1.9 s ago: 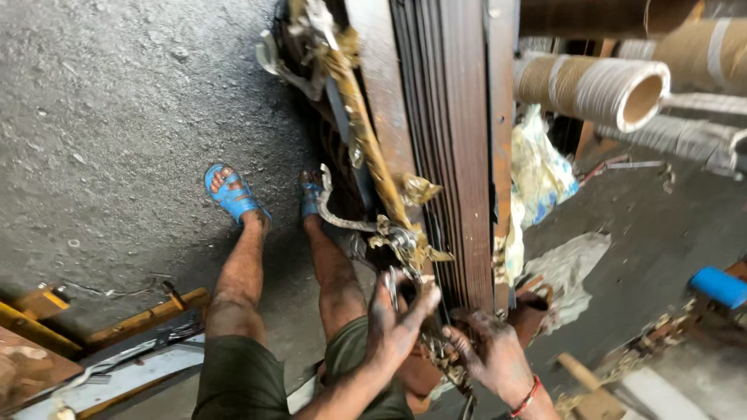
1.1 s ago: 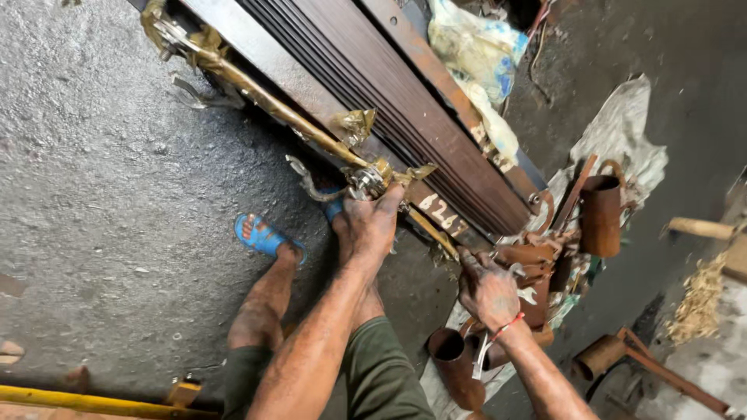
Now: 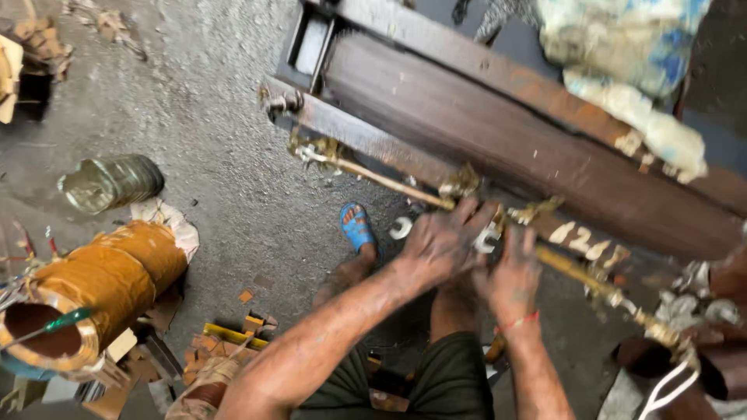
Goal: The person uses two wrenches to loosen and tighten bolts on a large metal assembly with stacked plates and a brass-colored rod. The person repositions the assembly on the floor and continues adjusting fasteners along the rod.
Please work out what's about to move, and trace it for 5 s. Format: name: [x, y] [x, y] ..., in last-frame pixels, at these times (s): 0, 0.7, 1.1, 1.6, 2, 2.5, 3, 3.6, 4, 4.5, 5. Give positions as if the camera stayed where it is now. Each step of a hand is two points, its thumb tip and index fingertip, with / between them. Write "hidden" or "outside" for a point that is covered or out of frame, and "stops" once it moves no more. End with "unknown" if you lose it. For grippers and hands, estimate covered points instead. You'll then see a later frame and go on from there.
steel open-ended wrench: [444, 233] [444, 265] [417, 299] [435, 294] [464, 316] [478, 301] [486, 299] [447, 300] [458, 290] [433, 260] [432, 275]
steel open-ended wrench: hidden hidden hidden hidden hidden hidden hidden [501, 243] [507, 260] [471, 260] [471, 261]
left hand: [477, 256]/[483, 215] [448, 262]/[464, 231] [435, 266]/[435, 258] [431, 264]/[431, 262] [459, 294]/[470, 291] [472, 273]/[481, 265] [464, 265]/[470, 264] [448, 267]/[459, 269] [464, 257]/[467, 262] [450, 242]/[448, 241] [460, 244]/[456, 250]
right hand: [478, 259]/[508, 225] [460, 262]/[485, 244] [545, 297]/[554, 279] [491, 262]/[488, 250] [528, 275]/[530, 278] [561, 271]/[589, 250] [543, 284]/[551, 265] [516, 285]/[523, 266] [527, 279]/[538, 255] [484, 295]/[486, 256] [466, 275]/[476, 241]

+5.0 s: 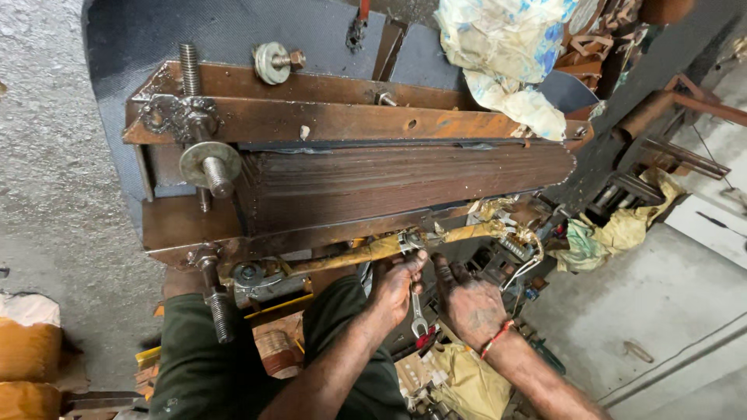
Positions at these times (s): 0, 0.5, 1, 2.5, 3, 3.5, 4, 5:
steel open-ended wrench: [414, 296] [410, 291] [408, 306] [420, 296] [412, 296] [411, 296] [399, 291] [431, 294]
steel open-ended wrench: [441, 269] [436, 260] [431, 253] [469, 262] [445, 271] [433, 266] [456, 263] [440, 264]
left hand: [425, 256]/[421, 259] [430, 245]/[428, 263] [430, 262]/[418, 265] [433, 275]/[425, 264] [419, 274]/[422, 271] [425, 283]/[415, 259] [409, 267]/[407, 268] [411, 264]/[411, 264]
right hand: [450, 297]/[442, 255] [448, 278]/[453, 271] [437, 249]/[439, 237] [486, 292]/[468, 258] [462, 313]/[458, 295] [463, 298]/[441, 262] [487, 293]/[466, 263] [472, 289]/[448, 257]

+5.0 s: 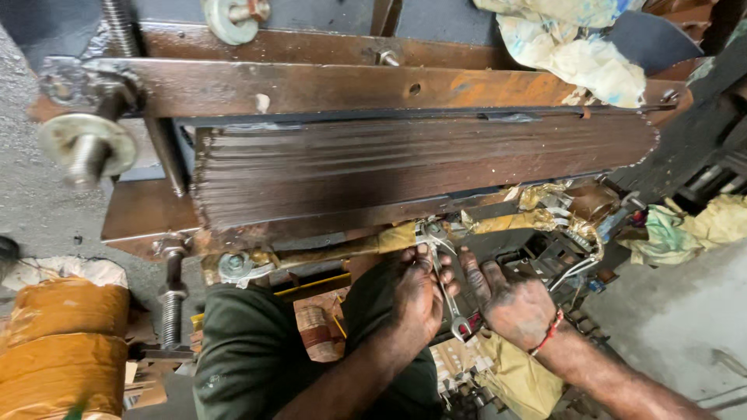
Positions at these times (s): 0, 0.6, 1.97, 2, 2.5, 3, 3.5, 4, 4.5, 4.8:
steel open-ended wrench: [446, 292] [443, 293] [411, 293] [412, 296] [412, 297] [413, 297] [414, 298] hidden hidden hidden
steel open-ended wrench: [459, 259] [520, 236] [492, 235] [499, 237] [486, 237] [472, 238] [459, 238] [434, 281] stops
left hand: [426, 255]/[425, 256] [433, 259]/[441, 250] [407, 251]/[417, 252] [409, 249]/[418, 251] [419, 250]/[418, 254] [423, 259]/[426, 258] [405, 254]/[415, 252] [418, 252]/[432, 254] [438, 276]/[448, 282] [419, 256]/[429, 260]
right hand: [495, 292]/[468, 253] [546, 257]/[525, 231] [522, 271]/[497, 236] [526, 278]/[503, 239] [450, 319]/[436, 272] [462, 307]/[447, 264] [503, 257]/[472, 234] [463, 328]/[442, 277] [404, 325]/[411, 327] [452, 319]/[440, 278]

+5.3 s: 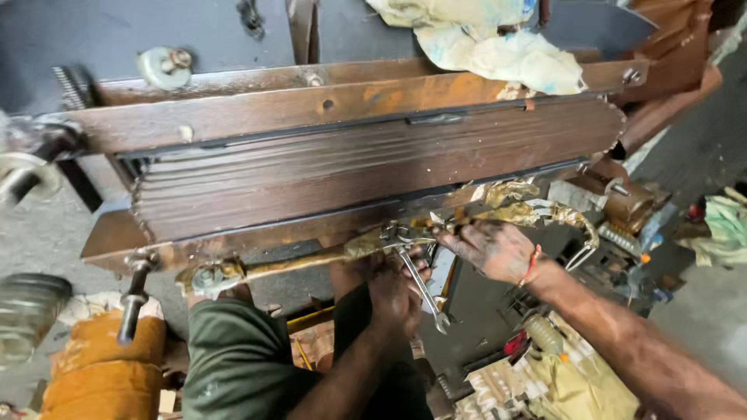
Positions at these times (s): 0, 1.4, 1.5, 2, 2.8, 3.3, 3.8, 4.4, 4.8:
steel open-ended wrench: [421, 283] hidden hidden [417, 302] hidden hidden hidden [440, 294] [462, 279]
steel open-ended wrench: [434, 239] hidden hidden [451, 239] hidden hidden hidden [494, 249] [499, 260]
left hand: [392, 250]/[411, 245] [403, 251]/[411, 249] [405, 251]/[412, 250] [404, 250]/[411, 256] [409, 251]/[417, 243] [405, 258]/[413, 251] [392, 309]/[398, 282] [417, 262]/[425, 244] [429, 247]/[434, 237]
right hand: [478, 238]/[446, 221] [421, 300]/[418, 278] [432, 302]/[422, 264] [482, 236]/[451, 227] [429, 315]/[432, 306] [431, 309]/[428, 278] [460, 261]/[449, 244] [501, 275]/[496, 255] [504, 291]/[502, 282]

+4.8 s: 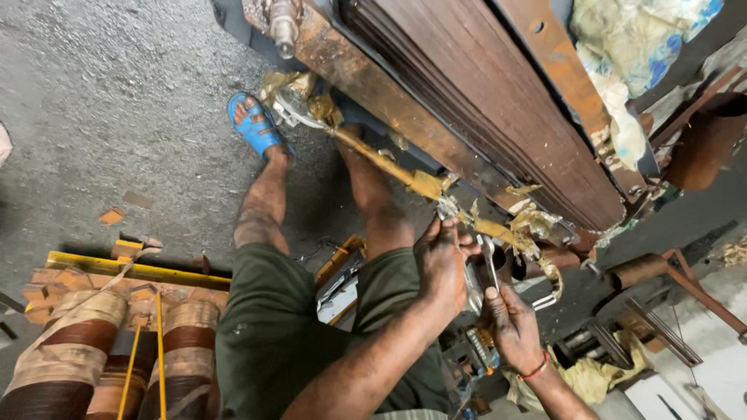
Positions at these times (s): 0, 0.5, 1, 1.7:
steel open-ended wrench: [465, 268] [450, 263] [458, 237] [467, 271]
steel open-ended wrench: [491, 271] [502, 253] [476, 243] [469, 234]
left hand: [450, 227]/[458, 222] [428, 234]/[432, 232] [445, 233]/[454, 230] [446, 237]/[458, 235]
right hand: [487, 297]/[481, 292] [516, 291]/[512, 254] [495, 297]/[486, 241] [478, 255]/[473, 228]

